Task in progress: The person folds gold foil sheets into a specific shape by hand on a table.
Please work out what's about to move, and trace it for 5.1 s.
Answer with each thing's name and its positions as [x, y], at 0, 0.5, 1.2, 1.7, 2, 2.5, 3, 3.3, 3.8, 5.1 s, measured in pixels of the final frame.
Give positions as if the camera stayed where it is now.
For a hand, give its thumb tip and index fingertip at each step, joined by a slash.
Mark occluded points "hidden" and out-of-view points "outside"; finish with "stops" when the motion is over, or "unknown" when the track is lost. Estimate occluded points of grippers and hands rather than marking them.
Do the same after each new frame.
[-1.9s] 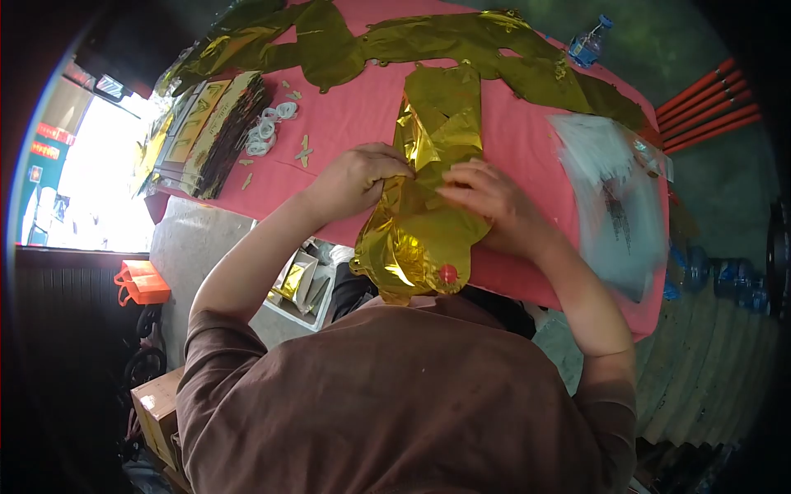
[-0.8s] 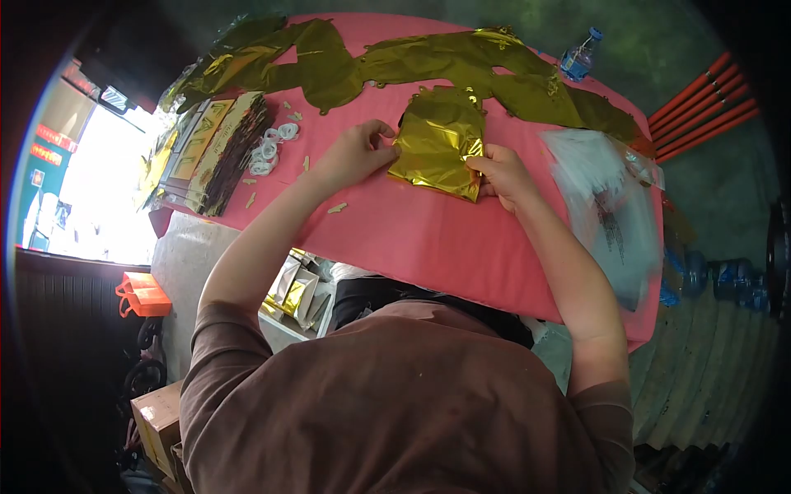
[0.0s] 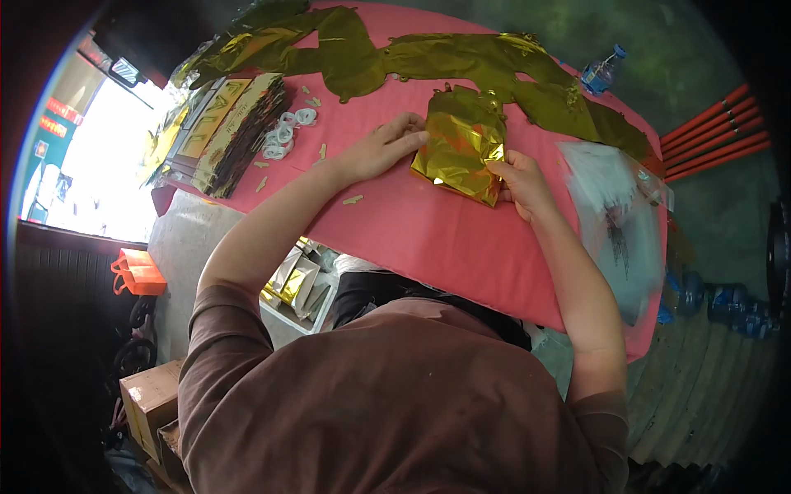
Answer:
left hand: [415, 148]/[426, 124] [428, 166]/[430, 113] [422, 168]/[428, 114] [420, 165]/[428, 108] [415, 157]/[434, 126] [433, 171]/[443, 138] [405, 146]/[418, 129] [413, 148]/[426, 137] [420, 136]/[427, 128] [425, 132]/[426, 114]
right hand: [487, 161]/[487, 162] [490, 168]/[506, 144] [467, 172]/[473, 131] [449, 194]/[451, 153] unknown

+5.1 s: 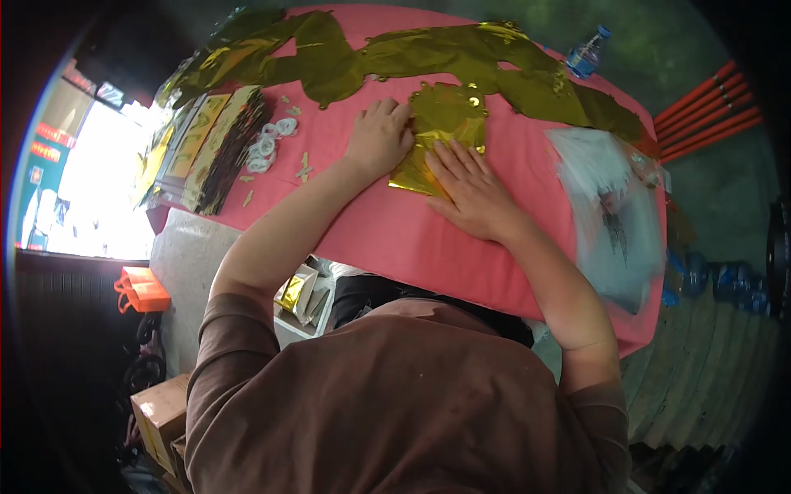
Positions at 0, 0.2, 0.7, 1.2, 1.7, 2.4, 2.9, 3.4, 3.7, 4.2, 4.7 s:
gold foil balloon sheet: [441, 136] [447, 135] [444, 137] [446, 145] [445, 144] [444, 162] [444, 183] [441, 172] [442, 171] [439, 197] [442, 200]
left hand: [406, 131]/[405, 113] [413, 142]/[427, 124] [410, 175]/[427, 139] [411, 184]/[429, 140] [412, 184]/[429, 139] [411, 141]/[408, 146] [404, 152]/[402, 145] [406, 150]/[390, 149] [412, 147]/[403, 146] [399, 159]/[408, 149] [395, 214]/[417, 192]
right hand: [431, 199]/[433, 151] [431, 199]/[433, 152] [430, 199]/[433, 150] [480, 144]/[485, 126] [468, 128]/[471, 131] [475, 148]/[475, 148] [480, 158]/[478, 149] [476, 151]/[478, 151] [473, 154]/[475, 154] [480, 174]/[480, 172] [480, 180]/[478, 175]

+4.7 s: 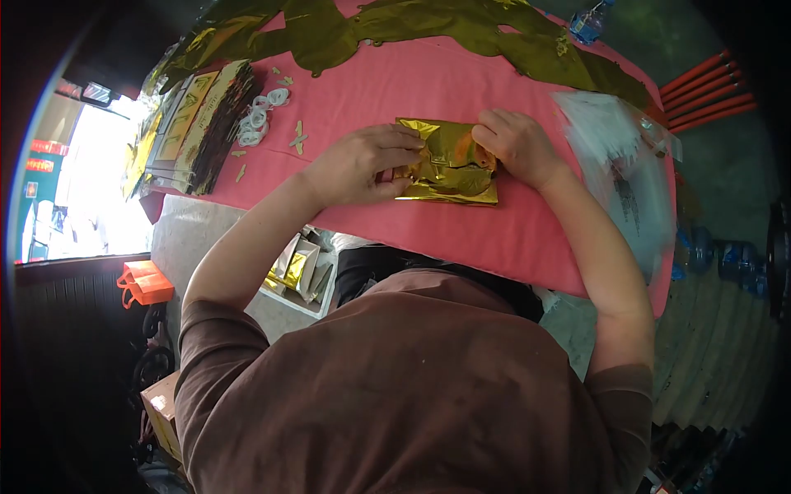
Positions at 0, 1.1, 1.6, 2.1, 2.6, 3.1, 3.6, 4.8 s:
gold foil balloon sheet: [447, 162] [429, 158] [427, 160] [428, 161] [427, 162] [428, 161] [428, 162] [449, 208]
left hand: [397, 178]/[420, 154] [392, 185]/[412, 160] [387, 130]/[399, 119] [397, 141]/[408, 131] [405, 139]/[411, 130] [387, 157]/[404, 145] [387, 167]/[411, 145] [393, 214]/[413, 199]
right hand: [487, 142]/[485, 136] [446, 172]/[444, 125] stops

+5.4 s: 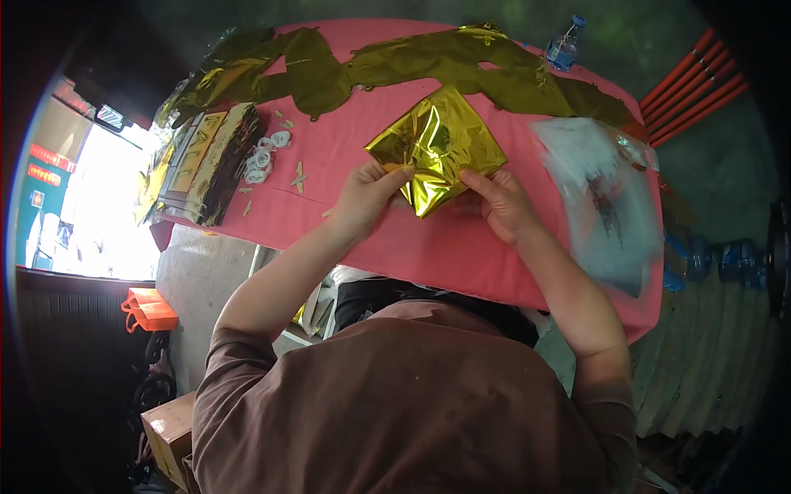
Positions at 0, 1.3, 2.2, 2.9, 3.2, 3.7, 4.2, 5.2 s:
gold foil balloon sheet: [436, 148] [432, 183] [439, 196] [436, 200] [436, 201] [436, 202] [440, 201] [456, 153]
left hand: [408, 167]/[419, 167] [422, 172]/[423, 117] [441, 139]/[444, 140] [437, 154]/[435, 147] [434, 155]/[433, 148] [437, 153]/[437, 154] [450, 153]/[439, 157] [408, 142]/[402, 118]
right hand: [463, 173]/[451, 165] [461, 201]/[449, 186] [464, 192]/[461, 195] [465, 194]/[458, 193] [464, 196]/[454, 191] [465, 196]/[457, 193] [464, 193]/[459, 192] [482, 169]/[477, 168]

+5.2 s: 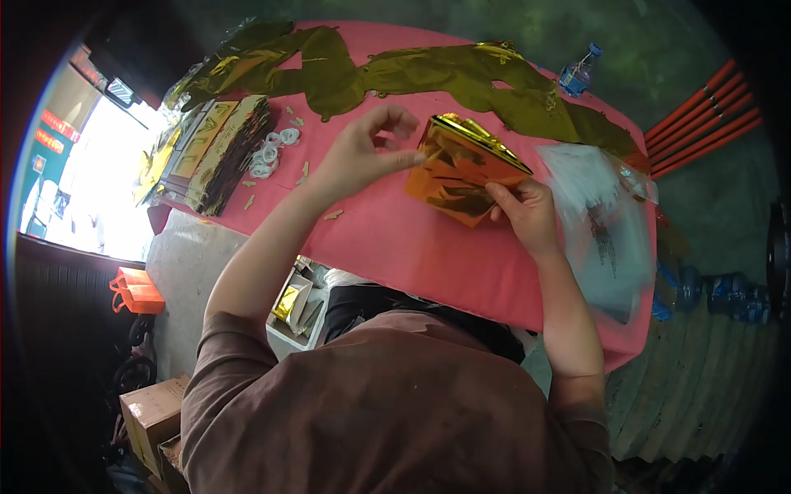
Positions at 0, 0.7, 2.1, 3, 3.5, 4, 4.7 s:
gold foil balloon sheet: [465, 170] [468, 150] [445, 191] stops
left hand: [420, 155]/[416, 130] [419, 181]/[422, 168] [416, 258]/[426, 234] [442, 193]/[454, 172] [444, 198]/[462, 176] [446, 196]/[465, 175] [447, 201]/[466, 182]
right hand: [487, 189]/[483, 187] [478, 183]/[473, 172] [450, 253]/[462, 205] [448, 259]/[461, 208] [493, 203]/[496, 176] [486, 193]/[488, 172] [472, 191]/[482, 183]

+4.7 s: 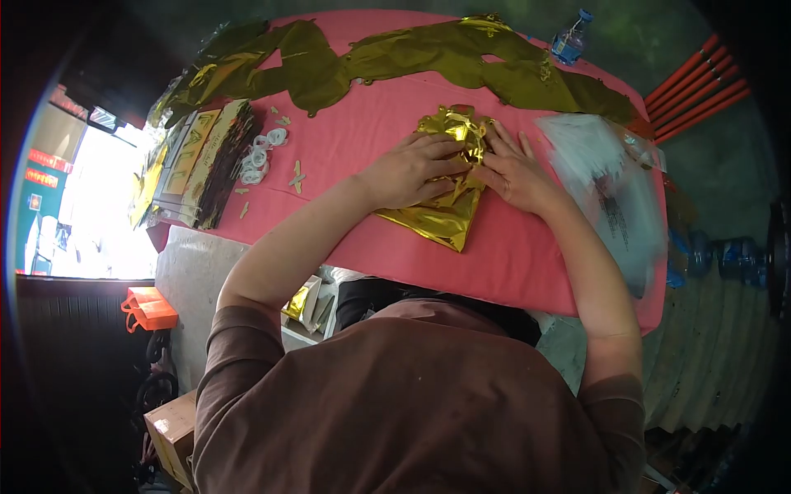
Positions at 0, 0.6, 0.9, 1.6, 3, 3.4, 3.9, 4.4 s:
left hand: [447, 186]/[466, 163] [449, 186]/[463, 160] [426, 138]/[434, 119] [411, 198]/[421, 174] [418, 159]/[417, 133] [430, 138]/[411, 121] [420, 149]/[413, 150] [414, 153]/[414, 151]
right hand: [473, 173]/[482, 162] [465, 190]/[478, 150] stops

